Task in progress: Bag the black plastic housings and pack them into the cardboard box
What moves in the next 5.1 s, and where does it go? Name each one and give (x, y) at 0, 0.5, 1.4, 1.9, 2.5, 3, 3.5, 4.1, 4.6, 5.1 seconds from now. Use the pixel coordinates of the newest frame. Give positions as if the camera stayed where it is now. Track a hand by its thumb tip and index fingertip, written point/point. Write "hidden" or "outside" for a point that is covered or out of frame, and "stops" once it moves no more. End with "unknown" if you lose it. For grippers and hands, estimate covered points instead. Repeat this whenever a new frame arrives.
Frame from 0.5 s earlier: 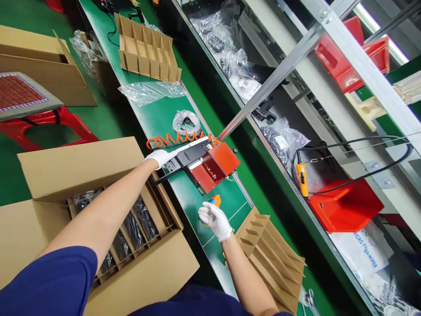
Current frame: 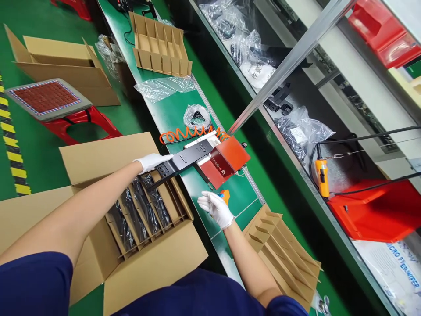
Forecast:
black plastic housing: (179, 162) (172, 186) (200, 240) (195, 248) (193, 256) (192, 250) (200, 263) (207, 268) stops
left hand: (177, 155)/(171, 162) (165, 191)/(153, 200) (187, 294)/(175, 283) (185, 306)/(173, 295) outside (180, 313)/(170, 292) (213, 275)/(197, 230) (220, 280)/(199, 243) (216, 275)/(205, 247) (217, 282)/(204, 248)
right hand: (209, 196)/(203, 194) (216, 204)/(209, 199) (191, 285)/(188, 230) (167, 271)/(165, 224) (167, 234)/(167, 193) (230, 218)/(211, 200) unknown

